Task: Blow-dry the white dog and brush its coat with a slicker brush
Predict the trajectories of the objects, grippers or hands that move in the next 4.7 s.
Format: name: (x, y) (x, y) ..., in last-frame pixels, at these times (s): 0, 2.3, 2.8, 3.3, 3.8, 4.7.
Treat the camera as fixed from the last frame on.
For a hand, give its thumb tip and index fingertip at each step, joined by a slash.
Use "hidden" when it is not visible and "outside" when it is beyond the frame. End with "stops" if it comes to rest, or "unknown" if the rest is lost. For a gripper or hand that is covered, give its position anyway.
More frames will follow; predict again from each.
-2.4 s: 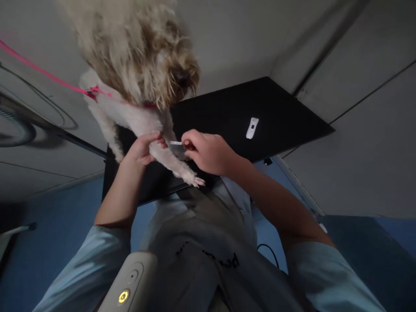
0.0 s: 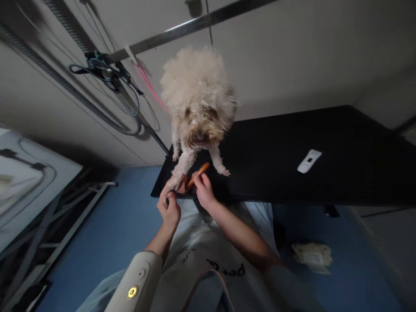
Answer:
slicker brush with wooden handle: (192, 180) (187, 169) (230, 158) (245, 125) (220, 118) (206, 165)
small white dog: (195, 113) hidden (181, 124) (198, 123) (198, 126) (196, 147)
right hand: (200, 173)/(197, 177) (202, 163)/(203, 167) (226, 156)/(226, 159) (246, 121)/(249, 125) (226, 91)/(233, 102) (215, 144)/(219, 146)

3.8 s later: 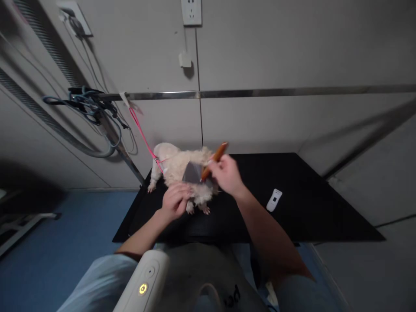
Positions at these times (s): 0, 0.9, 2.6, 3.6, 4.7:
slicker brush with wooden handle: (204, 171) (187, 209) (210, 196) (186, 210) (164, 213)
small white dog: (182, 169) (177, 185) hidden (171, 189) (165, 194)
left hand: (187, 196)/(192, 197) (163, 230)/(168, 238) unknown
right hand: (211, 151)/(215, 158) (196, 187)/(200, 189) (202, 196)/(202, 197) (195, 196)/(197, 198) (170, 196)/(172, 197)

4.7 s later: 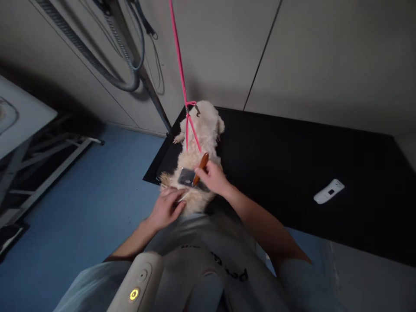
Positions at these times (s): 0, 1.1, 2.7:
slicker brush with wooden handle: (195, 174) (196, 170) (216, 164)
left hand: (184, 201)/(186, 195) (168, 205)/(174, 208) (187, 156)/(186, 157)
right hand: (204, 158)/(205, 157) (208, 157)/(208, 157) (214, 165)/(214, 163)

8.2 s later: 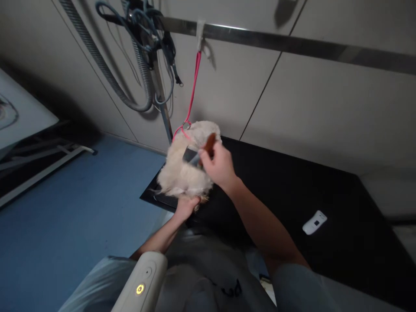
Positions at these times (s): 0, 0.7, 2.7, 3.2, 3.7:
slicker brush with wooden handle: (202, 154) (191, 165) (197, 196) (200, 269) (239, 184)
small white dog: (185, 158) (191, 161) hidden hidden (212, 174)
pink grooming leash: (192, 100) (192, 100) (199, 119) (194, 147) (207, 136)
right hand: (195, 160)/(197, 159) (192, 161)/(197, 160) (205, 185)/(204, 189) (204, 276)/(207, 262) (251, 175)/(247, 178)

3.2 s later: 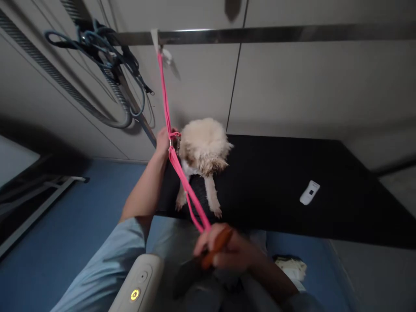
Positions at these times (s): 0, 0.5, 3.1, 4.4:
slicker brush with wooden handle: (205, 258) (230, 173) hidden hidden
small white dog: hidden (202, 170) (218, 199) (224, 193)
pink grooming leash: (171, 147) (186, 147) stops
right hand: (209, 263)/(210, 251) (239, 162)/(237, 166) unknown

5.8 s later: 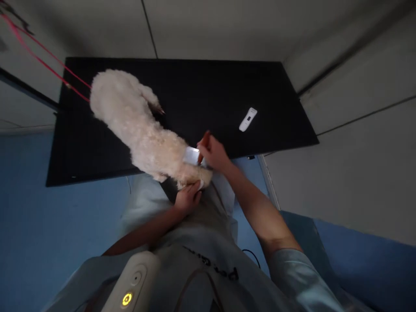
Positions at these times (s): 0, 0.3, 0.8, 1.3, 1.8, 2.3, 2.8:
slicker brush with wooden handle: (198, 153) (191, 127) (192, 139) (181, 162) (175, 155) (183, 126) (191, 150)
small white dog: (147, 132) (149, 135) (151, 140) (147, 138) (148, 135) (150, 137) (145, 141)
left hand: (200, 192)/(202, 185) (204, 183)/(207, 183) (189, 181)/(183, 172) (199, 187)/(200, 179) (200, 189)/(201, 180) (199, 189)/(201, 180) (175, 192)/(172, 190)
right hand: (199, 150)/(200, 148) (187, 136)/(190, 135) (189, 130)/(193, 130) (181, 156)/(185, 153) (176, 152)/(178, 149) (176, 142)/(179, 140) (192, 145)/(195, 144)

